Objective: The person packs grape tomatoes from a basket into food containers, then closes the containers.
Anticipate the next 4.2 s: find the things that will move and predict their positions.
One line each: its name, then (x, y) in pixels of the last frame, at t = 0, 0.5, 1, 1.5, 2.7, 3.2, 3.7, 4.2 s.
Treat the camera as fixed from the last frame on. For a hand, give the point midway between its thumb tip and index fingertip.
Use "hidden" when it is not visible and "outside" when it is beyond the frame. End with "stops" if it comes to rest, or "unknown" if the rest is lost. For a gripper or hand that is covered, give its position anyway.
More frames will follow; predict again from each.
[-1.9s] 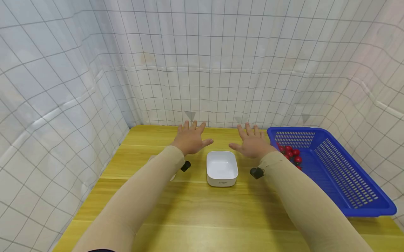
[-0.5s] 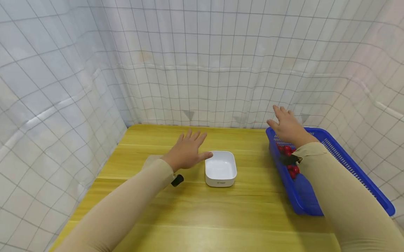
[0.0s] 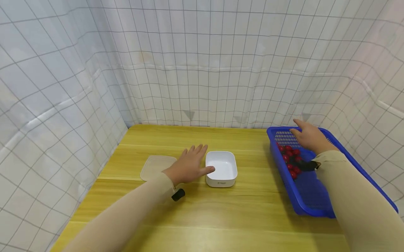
left hand: (204, 156) (208, 163) stops
right hand: (285, 124) (282, 140) (287, 146) (291, 151) (291, 161) (293, 166) (294, 165) (295, 161)

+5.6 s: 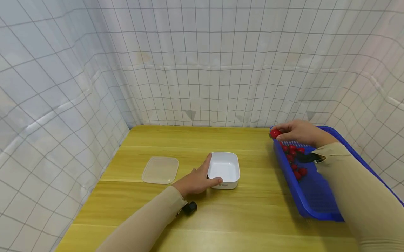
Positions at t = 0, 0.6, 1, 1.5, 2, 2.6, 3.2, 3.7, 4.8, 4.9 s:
red grape tomato: (275, 133) (242, 140) (229, 148) (222, 153) (220, 155) (230, 181) stops
right hand: (265, 135) (235, 142) (221, 150) (214, 155) (213, 157) (210, 158) (242, 129) (291, 137) (293, 152) (293, 152)

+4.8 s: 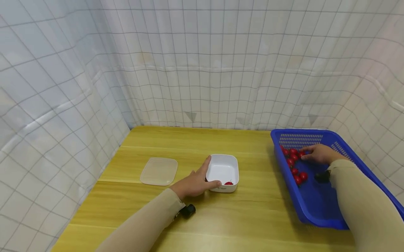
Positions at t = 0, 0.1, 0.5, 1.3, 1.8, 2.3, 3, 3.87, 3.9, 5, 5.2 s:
red grape tomato: (302, 154) (302, 154) (302, 154) (301, 155) (301, 154) (305, 151) (297, 132) (249, 137) (247, 137) (223, 153) (221, 155)
right hand: (294, 156) (294, 156) (294, 156) (293, 157) (293, 157) (298, 153) (288, 134) (243, 137) (241, 137) (219, 156) (217, 157)

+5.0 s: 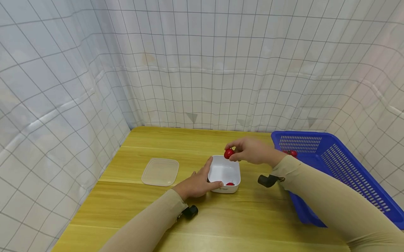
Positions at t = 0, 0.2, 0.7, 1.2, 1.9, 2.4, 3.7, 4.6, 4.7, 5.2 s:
red grape tomato: (229, 153) (227, 155) (224, 158) (223, 159) (227, 167) stops
right hand: (221, 156) (219, 158) (217, 159) (215, 161) (213, 162) (228, 144) (295, 165) (295, 179) stops

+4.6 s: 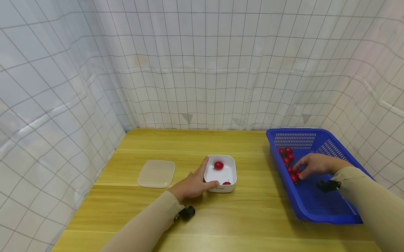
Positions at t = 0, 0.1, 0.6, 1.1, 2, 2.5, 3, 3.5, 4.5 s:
red grape tomato: (299, 174) (299, 174) (299, 174) (300, 174) (300, 174) (301, 174) (303, 168) (299, 150) (241, 148)
right hand: (290, 176) (291, 176) (293, 175) (293, 176) (294, 177) (294, 177) (296, 171) (289, 152) (233, 151)

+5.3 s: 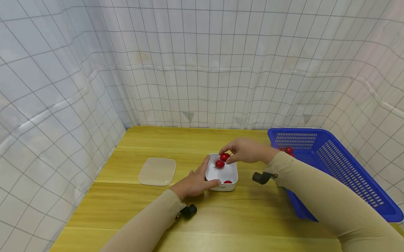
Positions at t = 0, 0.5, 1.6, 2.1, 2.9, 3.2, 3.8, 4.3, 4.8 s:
red grape tomato: (225, 157) (223, 158) (220, 180) stops
right hand: (217, 160) (214, 160) (223, 150) (272, 134) (285, 155) (286, 156) (287, 158) (287, 159) (288, 161)

